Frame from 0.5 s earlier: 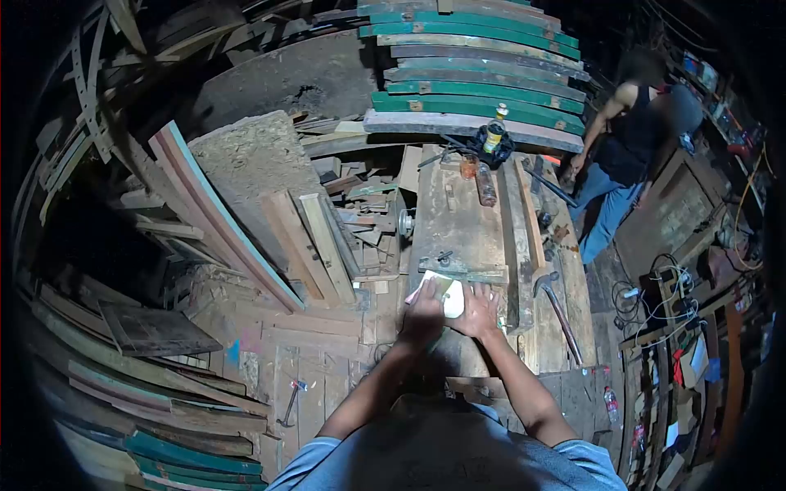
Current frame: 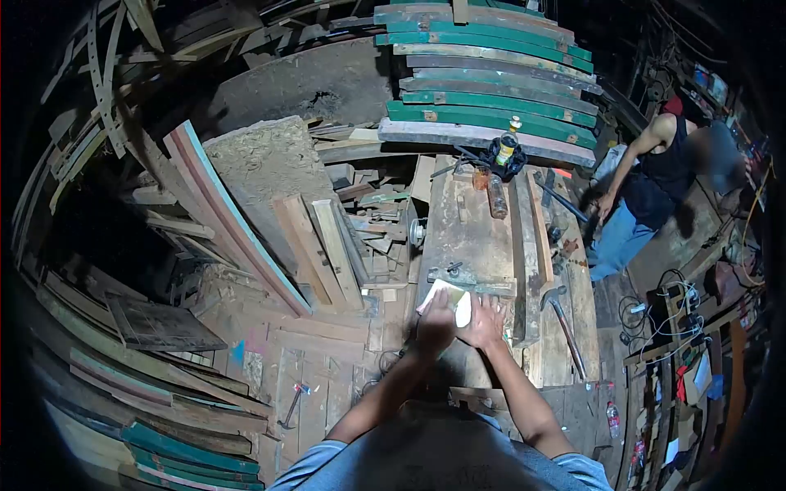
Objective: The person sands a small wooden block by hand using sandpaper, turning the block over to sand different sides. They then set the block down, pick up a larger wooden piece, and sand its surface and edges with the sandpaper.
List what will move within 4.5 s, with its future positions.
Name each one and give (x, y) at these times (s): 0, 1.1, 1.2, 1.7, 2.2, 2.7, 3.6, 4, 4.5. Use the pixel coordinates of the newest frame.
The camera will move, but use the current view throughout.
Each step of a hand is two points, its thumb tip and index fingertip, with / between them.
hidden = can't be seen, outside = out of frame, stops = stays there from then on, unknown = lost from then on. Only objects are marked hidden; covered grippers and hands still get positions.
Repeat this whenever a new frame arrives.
folded yellow-green sandpaper: (445, 298) (437, 283) (438, 290) (436, 286) (443, 284) (436, 280) (450, 299) (452, 310) (445, 296)
left hand: (451, 314)/(448, 303) (442, 304)/(441, 285) (441, 310)/(441, 293) (447, 308)/(448, 291) (449, 309)/(444, 283) (441, 295)/(437, 279) (451, 317)/(453, 295) (458, 331)/(461, 305) (444, 318)/(446, 291)
right hand: (450, 329)/(475, 290) (451, 326)/(473, 288) (451, 326)/(473, 288) (452, 326)/(472, 291) (450, 323)/(475, 294) (452, 318)/(475, 294) (448, 319)/(475, 294) (453, 310)/(479, 291) (449, 321)/(481, 295)

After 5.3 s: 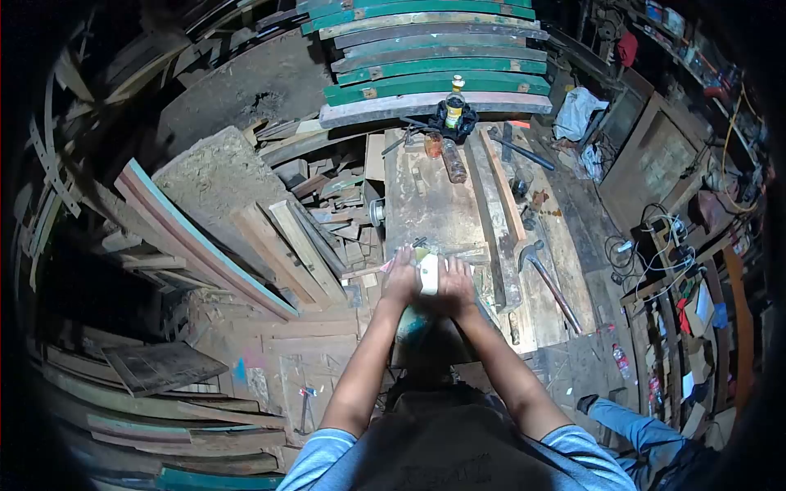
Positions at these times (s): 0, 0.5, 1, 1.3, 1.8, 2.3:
small pale wooden block: (427, 273) (419, 266) (415, 265) stops
folded yellow-green sandpaper: (409, 255) (410, 264) (415, 276) stops
left hand: (416, 276)/(410, 251) (416, 281)/(414, 262) (413, 284)/(409, 265) (418, 282)/(409, 259) (425, 292)/(410, 266) (421, 292)/(409, 265)

